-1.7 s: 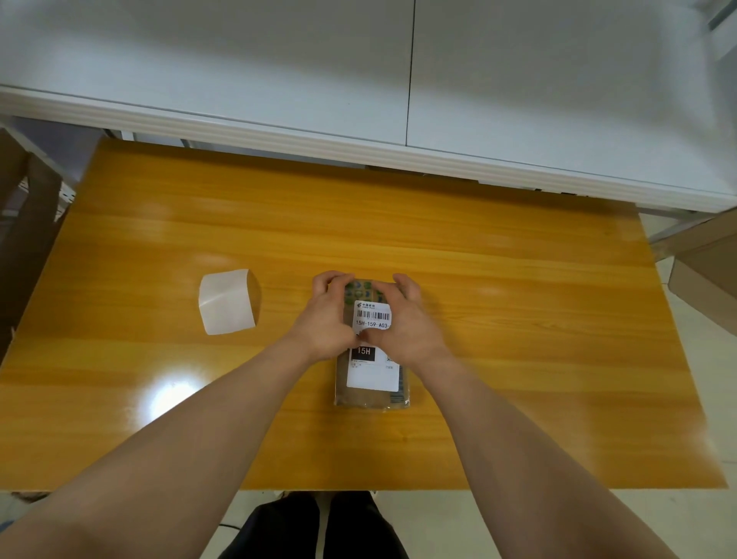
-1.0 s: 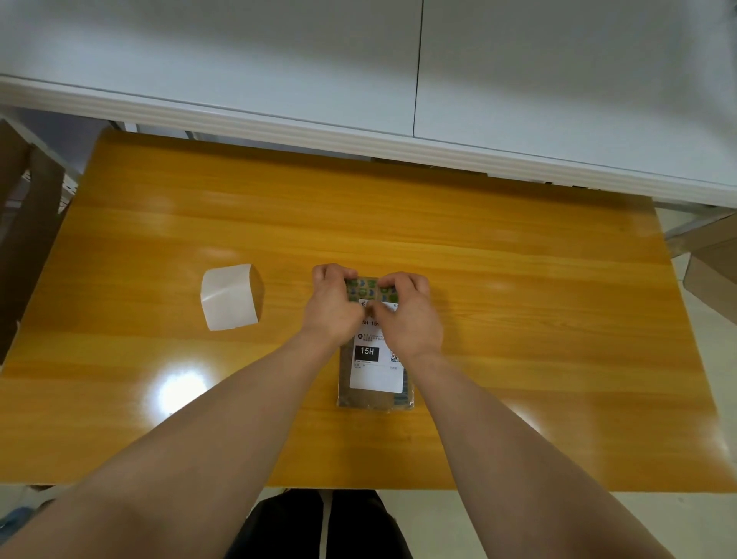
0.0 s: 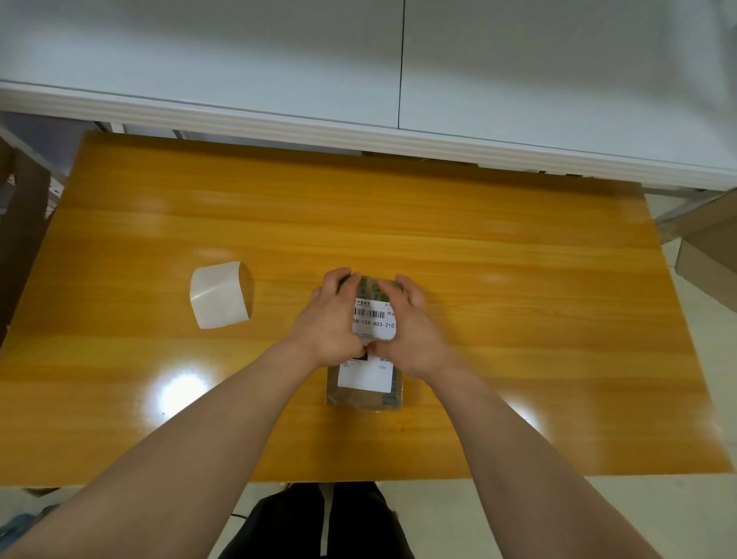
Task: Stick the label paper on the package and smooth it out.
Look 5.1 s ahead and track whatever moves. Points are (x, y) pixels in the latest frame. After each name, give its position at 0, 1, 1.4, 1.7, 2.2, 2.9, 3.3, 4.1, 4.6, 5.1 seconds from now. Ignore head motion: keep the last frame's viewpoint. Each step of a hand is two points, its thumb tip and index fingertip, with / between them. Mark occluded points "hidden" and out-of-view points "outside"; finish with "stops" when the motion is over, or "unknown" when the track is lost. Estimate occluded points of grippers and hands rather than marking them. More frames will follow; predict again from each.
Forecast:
left hand: (370, 347)/(355, 269) (367, 306)/(352, 276) (379, 317)/(359, 263) (382, 334)/(369, 273) (380, 308)/(368, 273) (367, 296)/(351, 272) (375, 324)/(364, 261) (372, 311)/(363, 267) (367, 292)/(362, 268) (378, 310)/(368, 268)
right hand: (367, 348)/(382, 281) (383, 296)/(384, 280) (382, 324)/(389, 276) (383, 337)/(382, 280) (383, 302)/(386, 277) (398, 291)/(399, 278) (379, 330)/(387, 293) (381, 309)/(382, 308) (382, 299)/(384, 308) (402, 307)/(404, 296)

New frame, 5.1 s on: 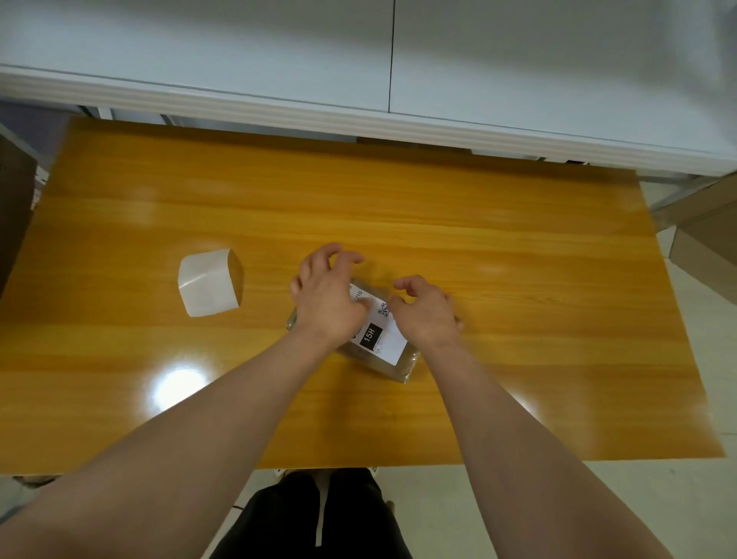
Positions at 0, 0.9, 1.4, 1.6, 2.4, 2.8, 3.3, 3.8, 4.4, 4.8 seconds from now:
brown package with white shipping label: (357, 326) (357, 326) (354, 325) (354, 328) (350, 326) (350, 325) (344, 327) (344, 327) (342, 323) (353, 348)
left hand: (367, 295)/(358, 254) (366, 304)/(371, 282) (365, 288)/(365, 279) (376, 308)/(374, 274) (378, 317)/(381, 290) (373, 300)/(371, 285) (384, 326)/(395, 291) (389, 313)/(392, 295) (381, 295)/(370, 282) (357, 291)/(329, 267)
right hand: (393, 293)/(395, 282) (379, 299)/(376, 283) (390, 291)/(386, 283) (384, 317)/(391, 290) (387, 313)/(386, 296) (400, 303)/(401, 288) (393, 336)/(392, 296) (400, 314)/(392, 296) (408, 297)/(415, 283) (371, 315)/(387, 284)

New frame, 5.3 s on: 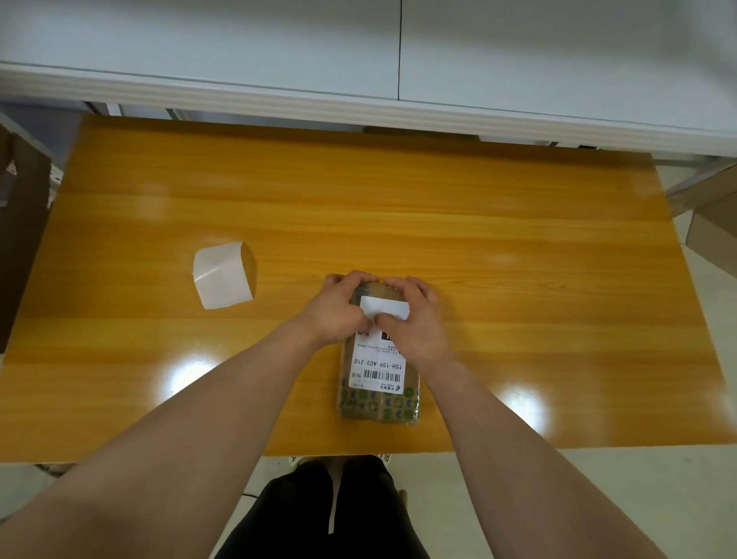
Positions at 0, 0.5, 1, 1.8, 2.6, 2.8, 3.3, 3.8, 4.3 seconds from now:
brown package with white shipping label: (380, 352) (380, 352) (387, 348) (387, 349) (392, 345) stops
left hand: (366, 322)/(375, 279) (377, 300)/(382, 285) (375, 306)/(370, 261) (382, 323)/(374, 277) (386, 291)/(368, 275) (385, 292)/(355, 266) (389, 321)/(385, 268) (386, 311)/(386, 269) (384, 301)/(387, 270)
right hand: (378, 317)/(384, 279) (383, 298)/(383, 281) (398, 283)/(397, 267) (392, 322)/(400, 279) (392, 285)/(399, 267) (399, 297)/(406, 267) (394, 333)/(397, 281) (395, 320)/(396, 280) (392, 302)/(398, 285)

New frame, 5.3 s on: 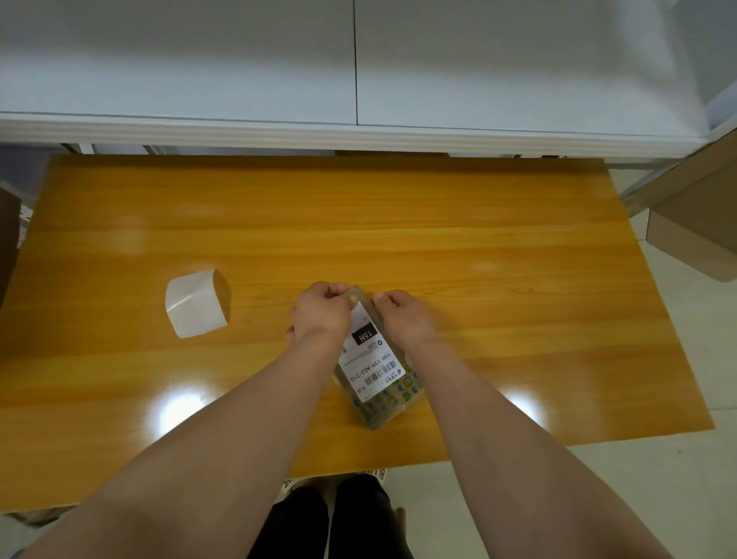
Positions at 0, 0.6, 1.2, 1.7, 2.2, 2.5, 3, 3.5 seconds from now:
left hand: (357, 293)/(351, 278) (347, 337)/(337, 285) (346, 312)/(340, 291) (368, 350)/(363, 296) (366, 336)/(364, 306) (367, 330)/(364, 304) (388, 367)/(366, 302) (392, 344)/(363, 309)
right hand: (377, 290)/(371, 302) (356, 335)/(371, 305) (368, 311)/(370, 312) (374, 351)/(381, 313) (383, 328)/(383, 313) (382, 319)/(370, 312) (385, 376)/(378, 314) (404, 344)/(384, 315)

